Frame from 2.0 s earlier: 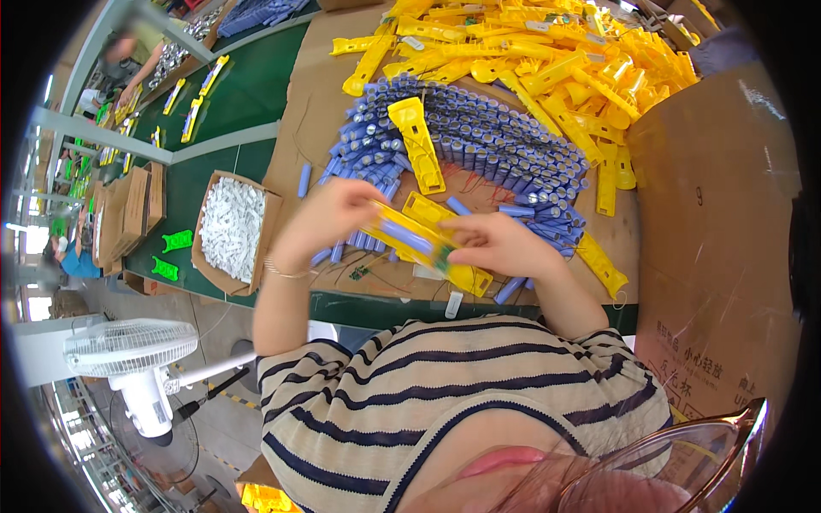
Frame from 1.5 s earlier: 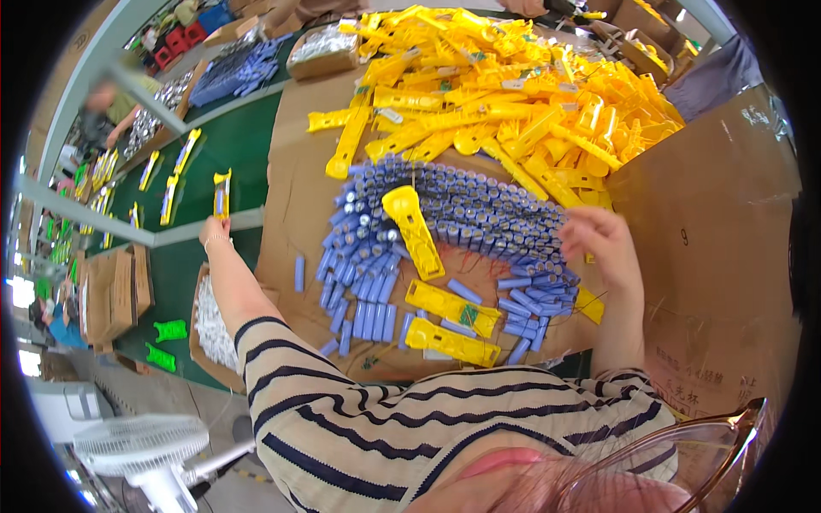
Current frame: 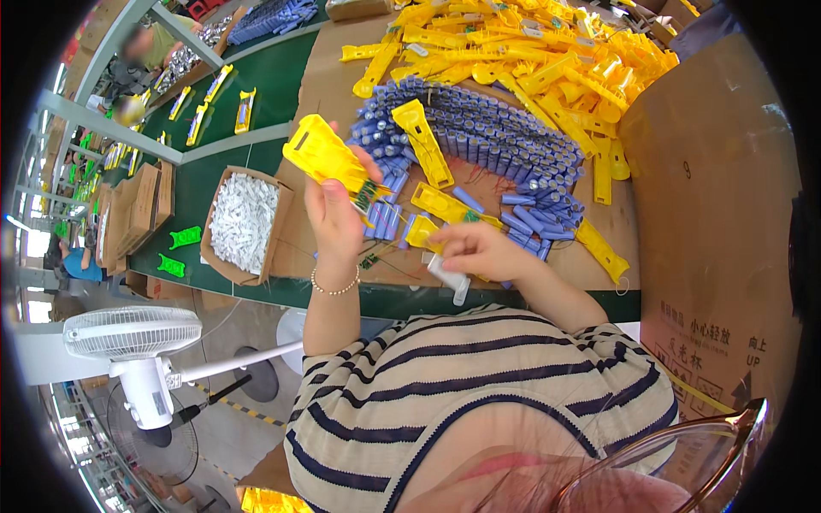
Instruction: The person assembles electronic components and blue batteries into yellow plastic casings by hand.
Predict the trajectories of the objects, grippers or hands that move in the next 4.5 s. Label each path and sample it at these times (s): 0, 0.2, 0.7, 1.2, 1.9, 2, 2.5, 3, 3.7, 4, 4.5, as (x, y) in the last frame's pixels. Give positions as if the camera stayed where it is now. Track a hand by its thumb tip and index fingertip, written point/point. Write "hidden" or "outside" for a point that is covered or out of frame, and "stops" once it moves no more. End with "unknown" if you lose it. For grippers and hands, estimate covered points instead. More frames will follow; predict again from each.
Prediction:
yellow plastic casing: (333, 162) (363, 181) (447, 208) (466, 232) (405, 259) (402, 259) (392, 251) (400, 244) (383, 248) (405, 239) (400, 249)
yellow plastic casing: (602, 250) (602, 250) (602, 250) (602, 250) (602, 250) (602, 250) (602, 250) (611, 213) hidden hidden hidden
yellow plastic casing: (602, 171) (602, 171) (602, 171) (602, 171) (602, 171) (602, 171) (602, 171) (602, 171) (602, 171) (603, 164) (611, 126)
left hand: (327, 181)/(332, 127) (349, 193)/(361, 154) (434, 221)/(446, 194) (458, 244)/(466, 223) (381, 250)/(416, 236) (379, 251)/(412, 236) (368, 244)/(402, 225) (385, 231)/(410, 221) (366, 240)/(390, 227) (387, 225)/(414, 219) (381, 238)/(408, 231)
right hand: (444, 268)/(426, 245) (502, 257)/(487, 250) (482, 236)/(468, 223) (481, 231)/(489, 210) (441, 176)/(449, 170) (458, 180)/(461, 178) (595, 131)/(588, 123) (608, 238)/(613, 222) (589, 49)/(584, 42) (599, 177)/(617, 171) (616, 148)/(626, 129)

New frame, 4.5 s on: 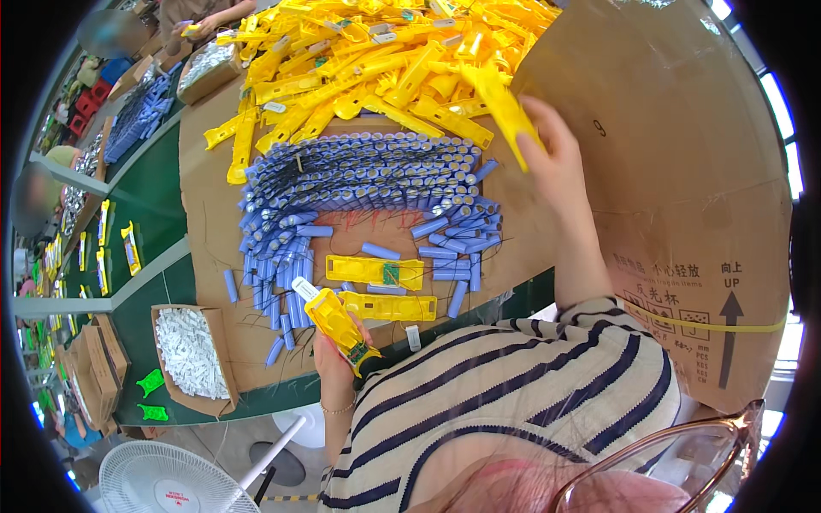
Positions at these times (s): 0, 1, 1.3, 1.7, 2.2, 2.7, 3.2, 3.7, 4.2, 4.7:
yellow plastic casing: (339, 327) (381, 324) (389, 320) (379, 299) (390, 331) (351, 285) (330, 284) (337, 290) (327, 309) (349, 283)
blue cylindrical battery: (381, 251) (381, 251) (381, 251) (381, 251) (381, 251) (381, 251) (381, 251) (381, 251) (377, 231) (363, 285)
left hand: (316, 325)/(338, 305) (346, 324)/(400, 300) (366, 321)/(408, 313) (371, 310)/(399, 296) (385, 319)/(346, 261) (370, 306)/(360, 277) (332, 304)/(332, 273) (352, 303)/(333, 279) (338, 317)/(330, 297) (365, 296)/(354, 275)
right hand: (519, 136)/(523, 108) (370, 285)/(347, 277) (388, 295)/(358, 291) (387, 280)/(350, 253) (394, 325)/(351, 295) (379, 290)/(369, 279) (370, 305)/(372, 301) (378, 322)/(377, 316) (374, 239)/(378, 228) (363, 288)/(351, 269)

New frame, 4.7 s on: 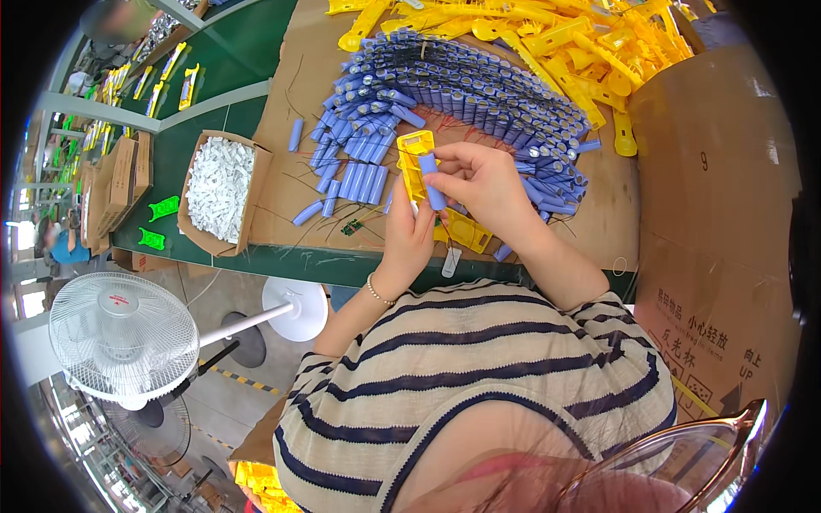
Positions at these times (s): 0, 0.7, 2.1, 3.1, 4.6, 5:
yellow plastic casing: (418, 176) (430, 193) (386, 165) (422, 165) (448, 177) (456, 189)
blue cylindrical battery: (432, 182) (429, 179) (434, 211) (437, 171) (446, 177) (447, 180)
left hand: (428, 195)/(428, 171) (435, 205)/(435, 173) (401, 191)/(387, 157) (437, 194)/(429, 161) (445, 227)/(445, 207) (229, 177)/(225, 170)
right hand: (434, 182)/(429, 161) (418, 175)/(418, 154) (421, 208)/(423, 202) (434, 170)/(437, 148) (441, 166)/(434, 150) (448, 165)/(438, 147)

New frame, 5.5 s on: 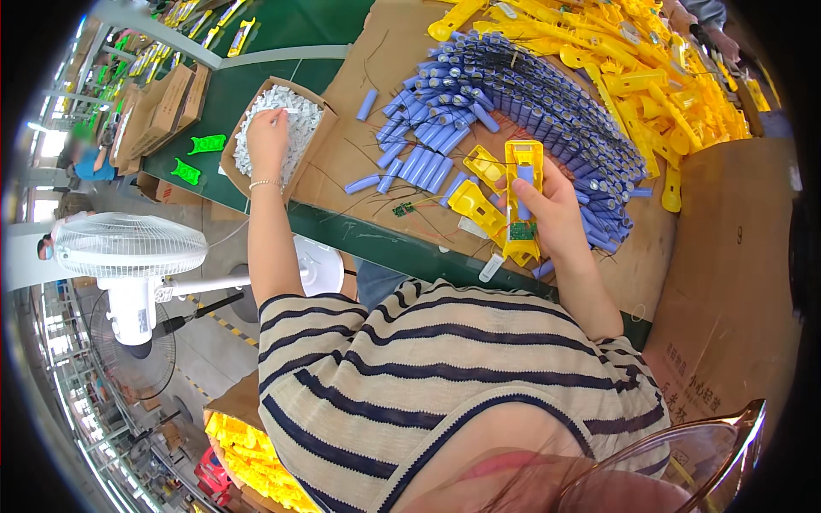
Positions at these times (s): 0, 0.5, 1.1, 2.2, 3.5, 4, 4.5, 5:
yellow plastic casing: (523, 196) (513, 163) (540, 174) (364, 14) (333, 13) stops
yellow plastic casing: (488, 168) (488, 168) (488, 168) (488, 168) (512, 143) (478, 120) (421, 93) (498, 154)
blue cylindrical battery: (525, 190) (509, 169) (536, 182) (350, 17) (331, 14) stops
small white plastic clip: (277, 115) (471, 152) (496, 144) hidden hidden hidden hidden hidden
left hand: (286, 112)/(281, 109) (445, 154)/(451, 141) (485, 150)/(484, 139) (326, 34)/(332, 36) (497, 184)/(503, 124) (494, 166)/(508, 93) (436, 132)/(431, 75) (484, 176)/(500, 149)
right hand: (515, 181)/(511, 158) (477, 184)/(491, 148) (496, 186)/(514, 148) (565, 196)/(559, 164) (540, 217)/(554, 162) (480, 235)/(480, 182) (564, 214)/(544, 186) (556, 211)/(542, 225)

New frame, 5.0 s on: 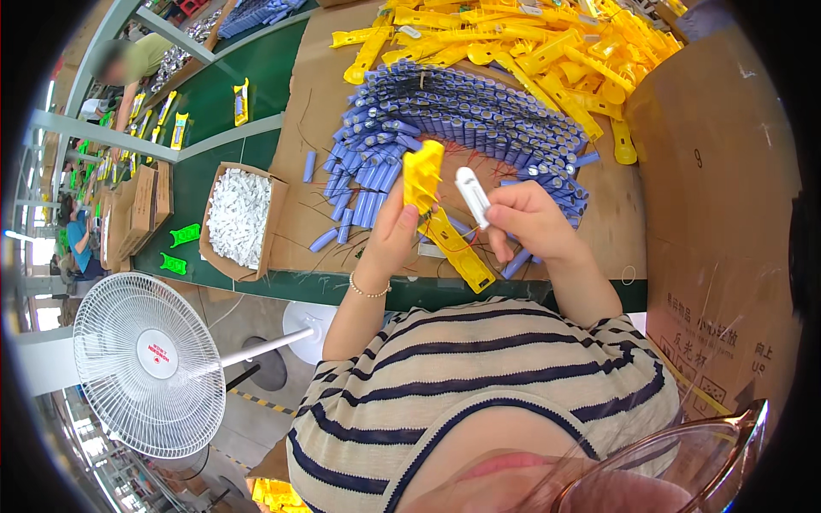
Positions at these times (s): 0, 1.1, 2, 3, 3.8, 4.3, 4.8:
yellow plastic casing: (422, 180) (459, 196) (434, 191) (414, 193) (394, 203) (420, 190) (416, 189)
blue cylindrical battery: (409, 142) (409, 142) (409, 142) (409, 142) (436, 192) (437, 201) (430, 200)
left hand: (412, 205)/(426, 173) (455, 216)/(451, 183) (433, 216)/(443, 192) (427, 212)/(414, 184) (410, 225)/(398, 195) (435, 216)/(416, 178) (434, 217)/(413, 175)
right hand: (487, 215)/(480, 232) (462, 204)/(463, 150) (457, 207)/(461, 187) (441, 237)/(441, 231) (436, 209)/(433, 196) (440, 202)/(442, 185) (430, 208)/(442, 201)

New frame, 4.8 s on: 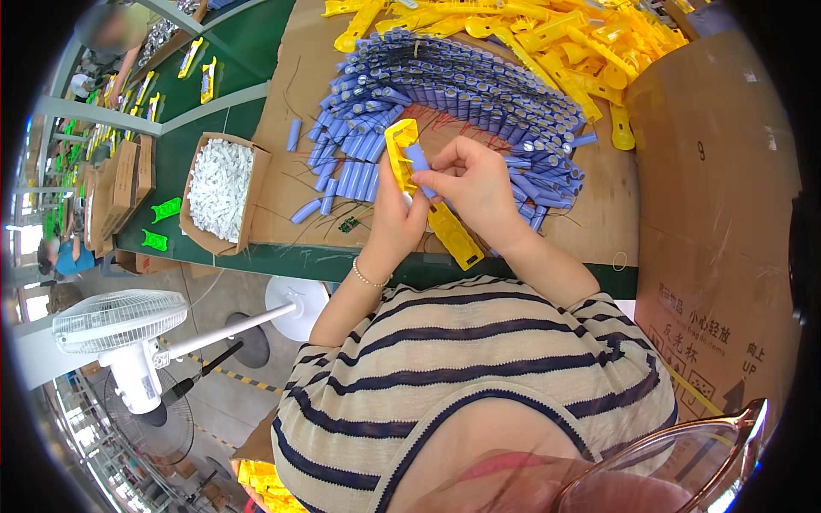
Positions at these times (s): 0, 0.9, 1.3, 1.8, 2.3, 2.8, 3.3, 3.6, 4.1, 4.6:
yellow plastic casing: (405, 159) (426, 181) (456, 173) (444, 183) (450, 180) (445, 181) (448, 179) (446, 193) (449, 197) (362, 138)
blue cylindrical battery: (421, 169) (424, 162) (456, 161) (442, 175) (448, 172) (445, 176) (448, 183) (441, 188) (442, 192) (338, 130)
small white plastic clip: hidden hidden hidden hidden (220, 167) (283, 142) (413, 152) (424, 158) (427, 159) hidden
left hand: (423, 189)/(403, 144) (429, 184)/(421, 150) (220, 171)/(208, 158) (255, 155)/(250, 149) (223, 170)/(218, 162) (275, 155)/(280, 138) (386, 169)/(390, 158) (404, 167)/(406, 156) (418, 168)/(410, 155) (308, 120)/(314, 121)
right hand: (420, 178)/(433, 171) (412, 167)/(409, 156) (445, 155)/(439, 141) (431, 172)/(424, 154) (436, 170)/(431, 154) (430, 180)/(424, 154) (434, 199)/(434, 159) (431, 205)/(429, 174) (432, 209)/(430, 183) (479, 187)/(471, 162)

